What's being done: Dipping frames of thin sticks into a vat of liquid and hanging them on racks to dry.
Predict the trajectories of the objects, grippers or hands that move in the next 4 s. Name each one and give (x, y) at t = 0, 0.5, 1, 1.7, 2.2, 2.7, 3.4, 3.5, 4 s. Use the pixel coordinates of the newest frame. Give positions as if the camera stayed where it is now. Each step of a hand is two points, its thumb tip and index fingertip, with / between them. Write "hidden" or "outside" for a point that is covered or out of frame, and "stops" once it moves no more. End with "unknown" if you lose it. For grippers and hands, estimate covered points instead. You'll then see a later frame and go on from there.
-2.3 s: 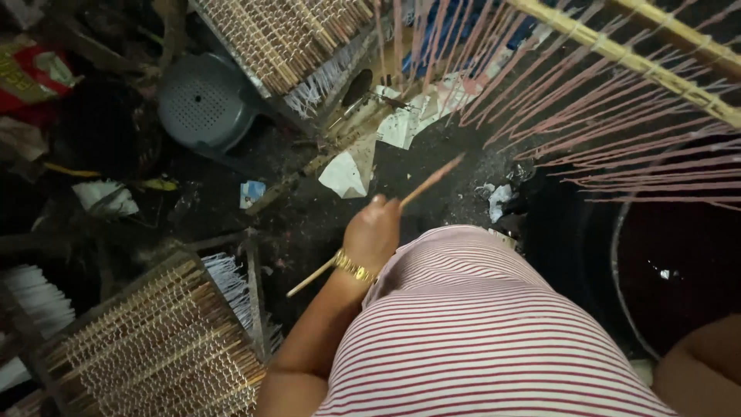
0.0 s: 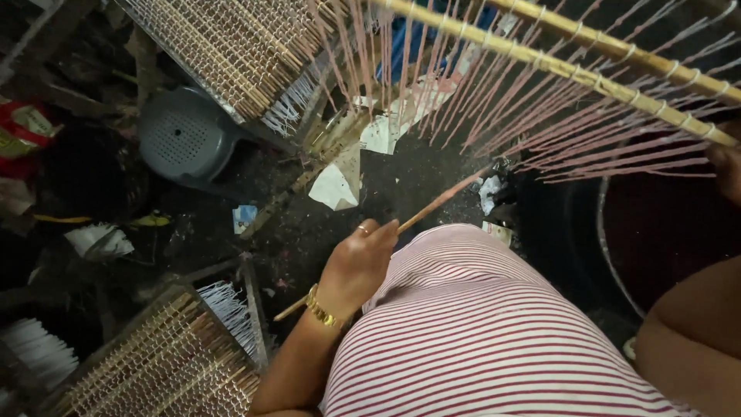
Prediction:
wooden stick with pink wax-coated end: (388, 237) (448, 158) (375, 233) (511, 134) (522, 155) (553, 134) (490, 141) (472, 147) (333, 123)
bunch of bamboo rods with pink dipped wicks: (556, 75) (548, 71) (535, 63) (442, 117) (434, 120) (434, 136) (342, 135) (319, 127) (180, 113)
left hand: (389, 243)/(391, 230) (442, 175)/(439, 152) (396, 232)/(378, 242) (459, 165)/(476, 117) (456, 177)/(479, 152) (485, 160)/(504, 111) (416, 170)/(431, 133) (401, 169)/(418, 129) (295, 155)/(278, 94)

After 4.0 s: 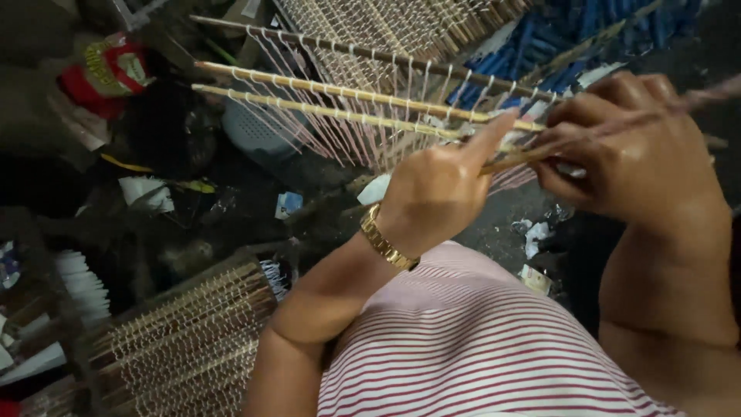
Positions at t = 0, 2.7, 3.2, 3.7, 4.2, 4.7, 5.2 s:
wooden stick with pink wax-coated end: (556, 146) (314, 33) (326, 82) (284, 105) (230, 97) (203, 131) (206, 155)
bunch of bamboo rods with pink dipped wicks: (382, 102) outside outside outside outside outside outside
left hand: (488, 166)/(510, 108) (313, 43)/(313, 22) (344, 64)/(342, 77) (300, 93)/(303, 104) (226, 104)/(231, 101) (199, 136)/(204, 144) (202, 163)/(208, 165)
right hand: (541, 153)/(554, 145) outside unknown

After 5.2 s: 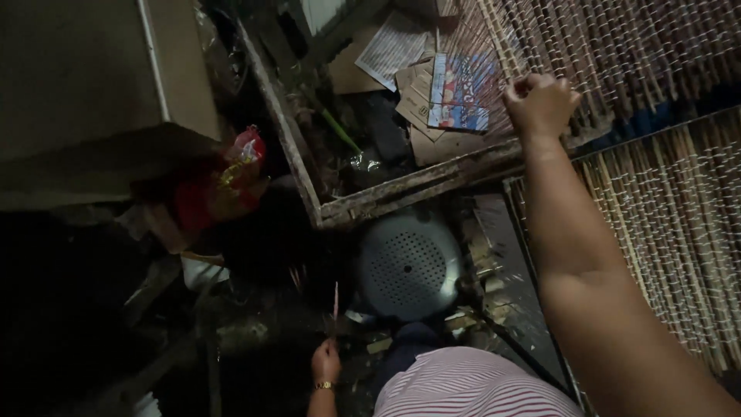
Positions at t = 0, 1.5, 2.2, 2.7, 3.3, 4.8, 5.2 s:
wooden stick with pink wax-coated end: (335, 321) (339, 313) (340, 312) (341, 311) (355, 312) (710, 319) outside
bunch of bamboo rods with pink dipped wicks: (498, 41) (505, 63) (514, 65) stops
single dark bamboo rod with pink dipped wicks: hidden hidden hidden hidden (537, 78) outside outside
left hand: (333, 338)/(335, 333) (337, 325)/(339, 326) (339, 322)/(339, 324) (339, 323)/(341, 322) (350, 324)/(350, 334) (684, 370)/(624, 358) outside
right hand: (508, 84)/(514, 90) (518, 83)/(520, 82) (552, 92)/(529, 52) (543, 87)/(532, 53) (537, 98)/(552, 91) outside outside

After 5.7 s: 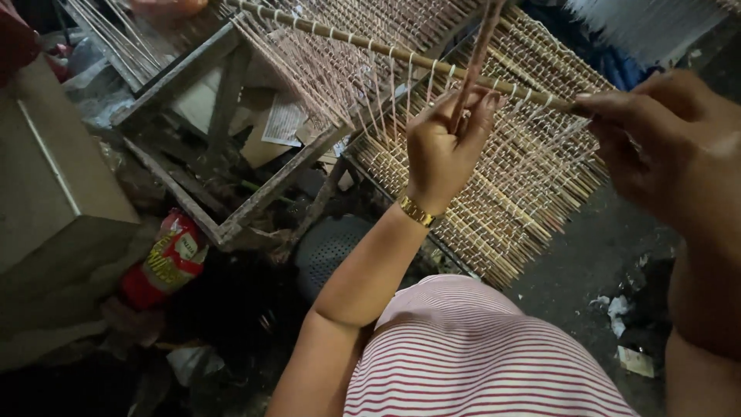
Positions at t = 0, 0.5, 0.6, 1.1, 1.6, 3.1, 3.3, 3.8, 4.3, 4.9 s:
wooden stick with pink wax-coated end: (472, 79) (473, 88) (473, 88) (522, 92) (534, 102) (561, 104) (555, 98) (540, 95) (575, 131) (538, 105)
single dark bamboo rod with pink dipped wicks: (399, 58) (436, 37) (437, 35) (443, 40) (440, 49) (425, 52) (428, 56) (419, 64) (420, 69) (407, 71)
left hand: (488, 109)/(488, 102) (514, 130)/(515, 115) (515, 130)/(517, 117) (532, 138)/(535, 121) (534, 134)/(527, 136) (555, 144)/(544, 139) (551, 143)/(544, 135) (547, 142)/(540, 133) (566, 155)/(562, 153) (556, 158)/(562, 144)
right hand: (592, 125)/(581, 97) (646, 116)/(636, 90) (652, 118)/(643, 91) (657, 131)/(650, 103) (657, 135)/(648, 111) (634, 159)/(618, 119) (630, 160)/(624, 120) (639, 169)/(644, 146) (642, 175)/(616, 134) (634, 189)/(592, 141)

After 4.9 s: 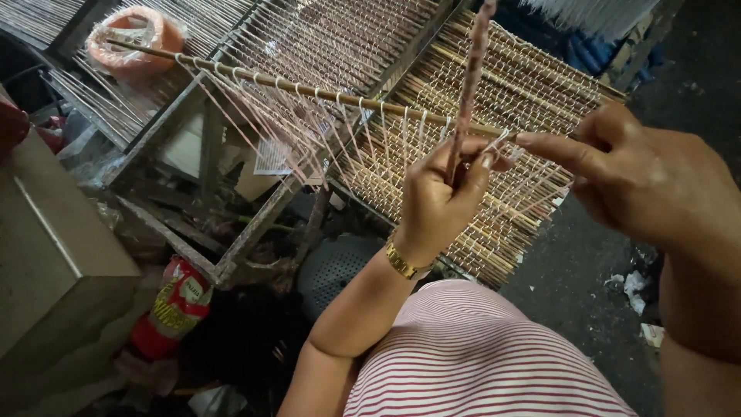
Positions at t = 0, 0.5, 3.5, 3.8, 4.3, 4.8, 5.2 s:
wooden stick with pink wax-coated end: (465, 116) (495, 126) (496, 227) (503, 284) (665, 204) (670, 230) (627, 241)
single dark bamboo rod with pink dipped wicks: (347, 101) (355, 110) (532, 7) (492, 64) (463, 141) (443, 153) (430, 165)
left hand: (492, 162)/(495, 148) (501, 165)/(498, 173) (504, 245)/(517, 243) (522, 283)/(537, 287) (582, 203)/(627, 169) (587, 213)/(627, 185) (608, 203)/(601, 184)
right hand: (582, 176)/(529, 139) (574, 166)/(513, 155) outside outside (704, 213)/(684, 174) (657, 222)/(642, 182) (642, 224)/(621, 186)

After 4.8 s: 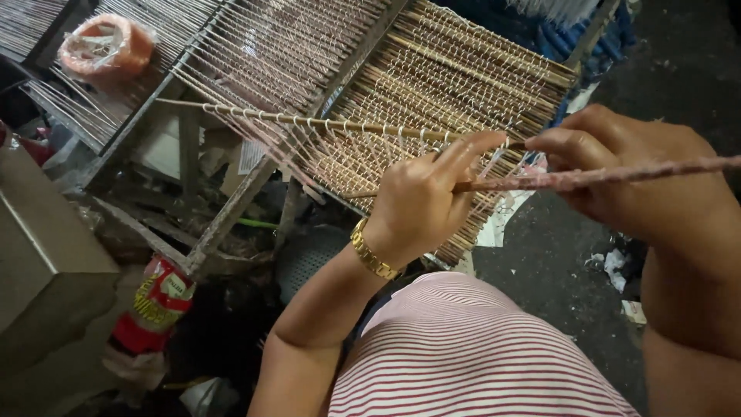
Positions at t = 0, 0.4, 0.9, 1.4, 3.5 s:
wooden stick with pink wax-coated end: (544, 182) (500, 194) (493, 175) (472, 172) (261, 277)
single dark bamboo rod with pink dipped wicks: (353, 127) (339, 139) (337, 122) (314, 115) (226, 69)
left hand: (479, 173)/(502, 142) (478, 158)/(478, 143) (436, 161)/(443, 123) (424, 164)/(426, 124) (258, 292)/(260, 275)
right hand: (551, 180)/(531, 142) (534, 182)/(509, 147) (524, 177)/(516, 136) (492, 150)/(483, 120) (245, 26)/(236, 31)

